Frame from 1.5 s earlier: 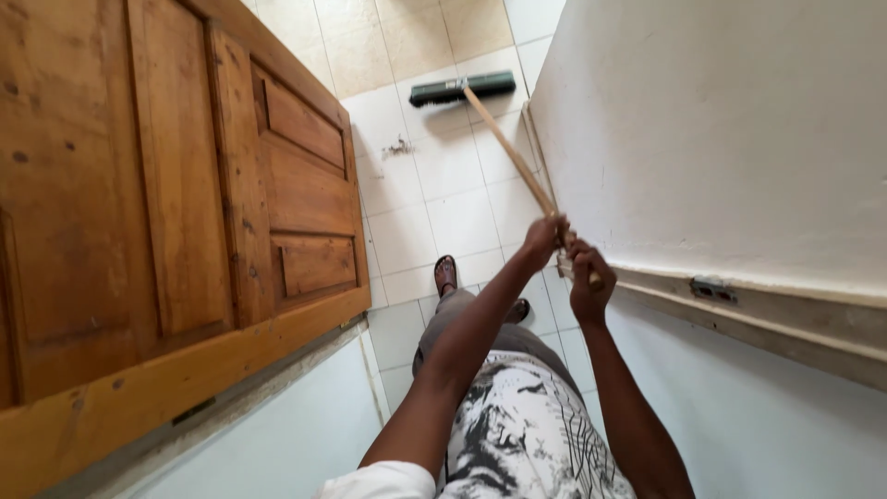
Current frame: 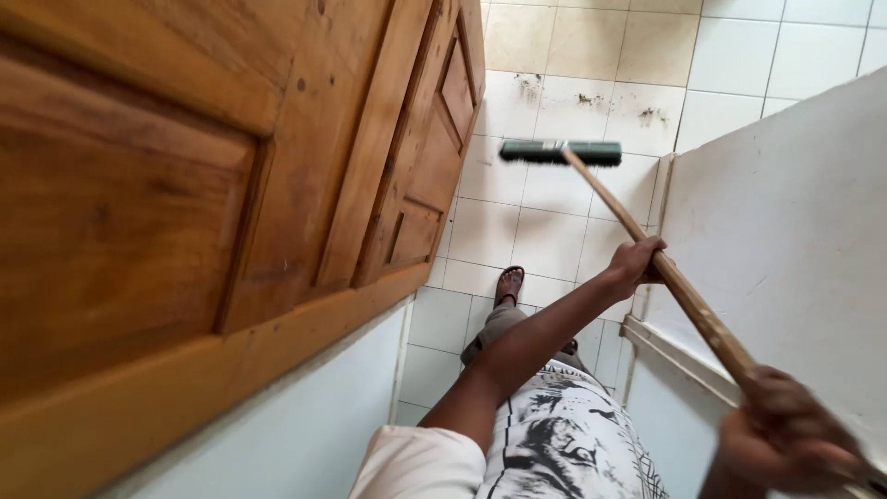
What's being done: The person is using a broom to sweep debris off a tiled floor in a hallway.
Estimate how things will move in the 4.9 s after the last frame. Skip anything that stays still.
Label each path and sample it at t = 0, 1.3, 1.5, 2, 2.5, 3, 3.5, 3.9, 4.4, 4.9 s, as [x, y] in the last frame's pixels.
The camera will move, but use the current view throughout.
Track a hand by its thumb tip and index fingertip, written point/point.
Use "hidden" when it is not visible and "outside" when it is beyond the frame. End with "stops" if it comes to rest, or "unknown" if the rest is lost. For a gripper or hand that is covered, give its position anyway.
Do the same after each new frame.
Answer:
green push broom with wooden handle: [613, 205] [564, 123] [597, 117] [617, 215] [688, 128] [719, 132] [759, 132] [745, 109] [731, 126] [668, 31]
left hand: [661, 241]/[661, 255] [575, 186]/[575, 191] [609, 186]/[611, 193] [629, 263]/[628, 268] [678, 201]/[675, 215] [697, 207]/[696, 218] [751, 214]/[749, 227] [730, 172]/[727, 184] [749, 187]/[745, 200] [670, 118]/[661, 134]
right hand: [842, 462]/[788, 437] [573, 248]/[562, 264] [629, 279]/[610, 288] [685, 392]/[671, 388] [768, 261]/[733, 277] [778, 257]/[756, 276] outside/[862, 290] [846, 205]/[817, 227] outside/[880, 239] [750, 155]/[729, 172]

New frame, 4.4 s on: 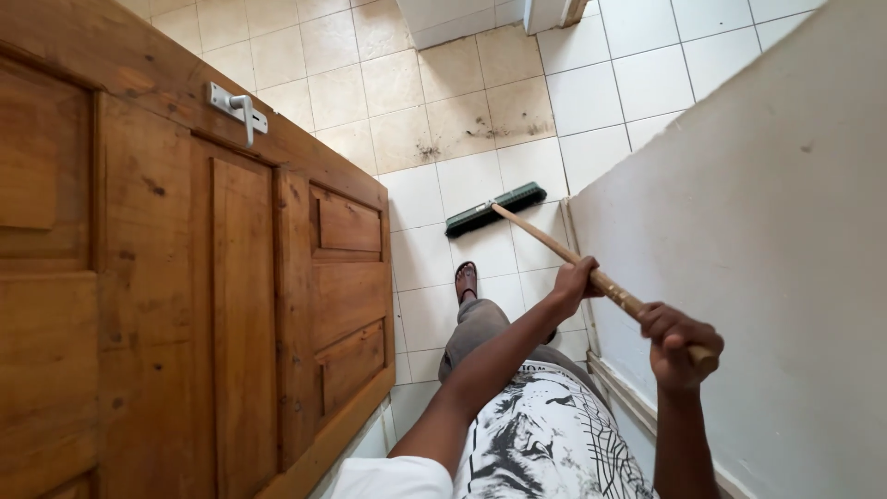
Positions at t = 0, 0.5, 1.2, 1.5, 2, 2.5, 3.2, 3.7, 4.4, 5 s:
green push broom with wooden handle: [543, 238] [470, 170] [491, 192] [488, 174] [464, 145] [506, 137] [536, 70] outside outside outside
left hand: [595, 264]/[598, 274] [515, 218]/[516, 229] [525, 235]/[527, 245] [517, 207]/[516, 225] [485, 192]/[497, 206] [526, 185]/[531, 198] [558, 133]/[558, 146] [641, 68]/[646, 76] [628, 29]/[623, 36] [610, 49]/[612, 54]
right hand: [668, 345]/[658, 346] [536, 298]/[532, 310] [523, 312]/[524, 327] [520, 272]/[520, 290] [482, 199]/[491, 223] [545, 216]/[538, 241] [672, 128]/[637, 147] outside outside outside

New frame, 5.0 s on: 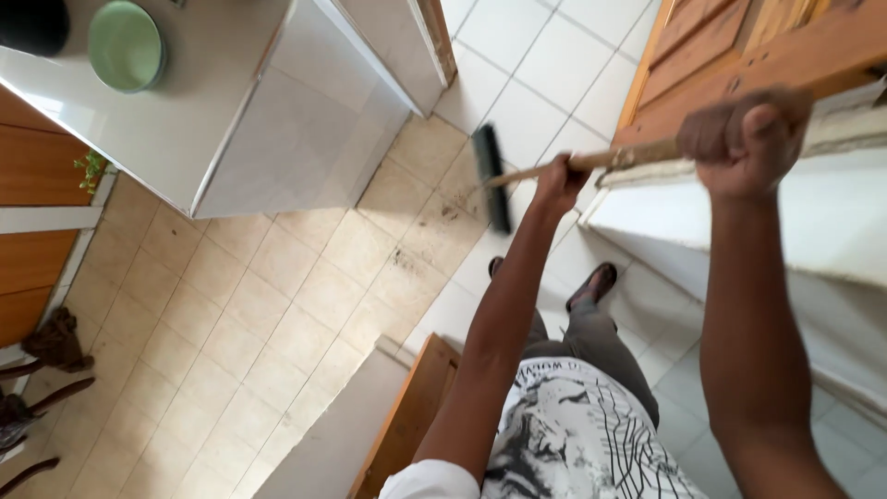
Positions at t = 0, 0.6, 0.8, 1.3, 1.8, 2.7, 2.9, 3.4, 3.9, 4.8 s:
green push broom with wooden handle: [527, 173] [529, 185] [565, 169] [486, 206] [472, 260] [419, 445] [392, 465] [364, 461] outside [462, 428]
wooden panelled door with silver handle: [409, 416] [409, 416] [409, 416] [409, 416] [409, 416] [409, 416] [409, 416] outside outside outside
left hand: [565, 155]/[572, 160] [579, 154]/[586, 162] [565, 150]/[576, 156] [544, 175]/[551, 181] [520, 218]/[537, 223] [411, 400]/[398, 405] [387, 440]/[370, 462] [388, 475]/outside [395, 465]/[400, 474] [487, 353]/[505, 366]
right hand: [738, 138]/[710, 164] [753, 156]/[739, 195] [595, 128]/[625, 176] [745, 132]/[722, 164] [710, 256]/[699, 268] [432, 455]/[443, 426] [403, 478]/[403, 438] [344, 450]/[335, 404] [291, 496]/[298, 454] [392, 435]/[413, 393]

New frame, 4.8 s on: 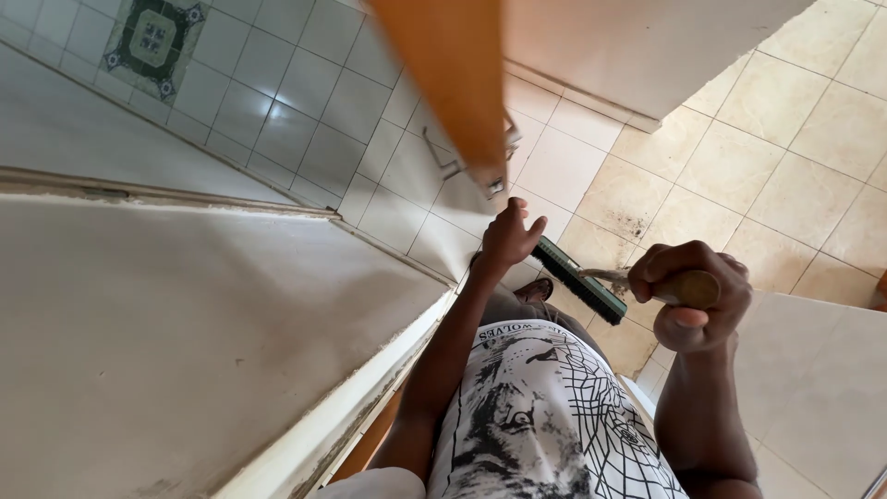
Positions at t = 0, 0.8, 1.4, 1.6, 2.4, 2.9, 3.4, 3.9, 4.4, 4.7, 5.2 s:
green push broom with wooden handle: [601, 277] [543, 238] [433, 199] [475, 218] [442, 203] [431, 194] [380, 187] [389, 186] [520, 144] [533, 133] [417, 192]
wooden panelled door with silver handle: [455, 83] [252, 138] [173, 80] stops
left hand: [545, 219]/[523, 204] [456, 219]/[441, 214] [499, 218]/[526, 245] [497, 210]/[518, 235] [485, 216]/[488, 222] [471, 208]/[476, 213] [435, 191]/[438, 195] [428, 178]/[431, 181] [581, 159]/[576, 165] [585, 151]/[588, 155] [465, 182]/[464, 188]
right hand: [698, 321]/[656, 291] [645, 318]/[613, 283] [504, 278]/[493, 266] [485, 272]/[477, 268] [431, 243]/[434, 244] [413, 238]/[420, 230] [422, 105]/[413, 122] [418, 105]/[411, 113] [559, 126]/[560, 115] [541, 170]/[535, 159] [471, 107]/[461, 117]

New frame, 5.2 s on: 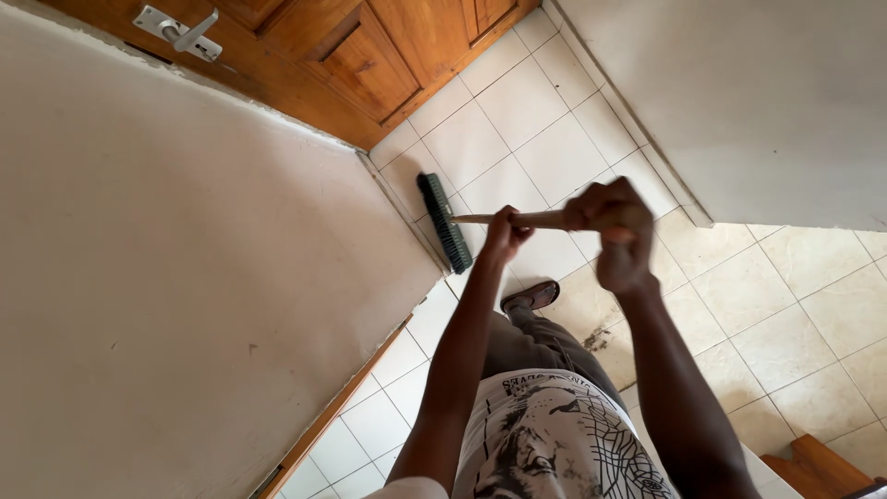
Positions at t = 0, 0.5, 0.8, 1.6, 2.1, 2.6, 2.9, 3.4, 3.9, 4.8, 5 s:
green push broom with wooden handle: [480, 219] [572, 215] [594, 216] [460, 126] [569, 110] [511, 48] [520, 42] [621, 55] outside outside outside
left hand: [518, 210]/[514, 215] [610, 234]/[603, 239] [612, 234]/[611, 240] [489, 149]/[485, 155] [580, 166]/[578, 169] [541, 94]/[539, 112] [541, 90]/[538, 101] [616, 121]/[610, 126] [583, 46]/[583, 60] [576, 46]/[571, 58] [568, 33]/[562, 46]
right hand: [620, 237]/[588, 214] [699, 302]/[681, 261] [611, 354]/[615, 325] [530, 99]/[525, 125] [535, 101]/[539, 125] [596, 6]/[578, 38] outside/[600, 31] [693, 17]/[676, 40] outside outside outside

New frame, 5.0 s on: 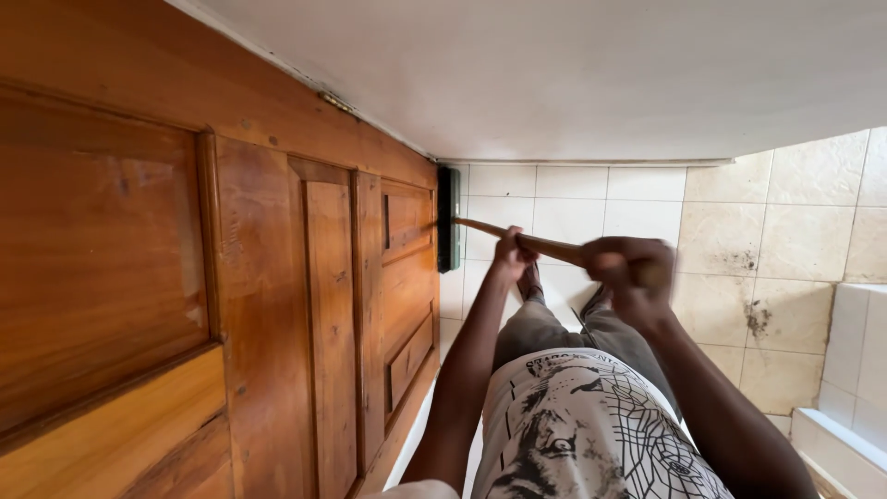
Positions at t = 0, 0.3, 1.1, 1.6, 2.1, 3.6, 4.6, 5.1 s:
green push broom with wooden handle: [491, 229] [501, 234] [496, 240] [580, 255] [520, 252] [814, 313] [613, 262] [719, 282]
left hand: [524, 228]/[530, 240] [524, 242]/[527, 253] [515, 247]/[514, 256] [601, 273]/[600, 280] [546, 247]/[544, 255] [820, 326]/[817, 336] [607, 264]/[607, 274] [693, 298]/[688, 305]
right hand: [599, 252]/[588, 268] [553, 316]/[562, 337] [560, 320]/[574, 342] [652, 363]/[643, 379] [686, 328]/[680, 364] outside [777, 350]/[753, 355] [707, 376]/[725, 410]

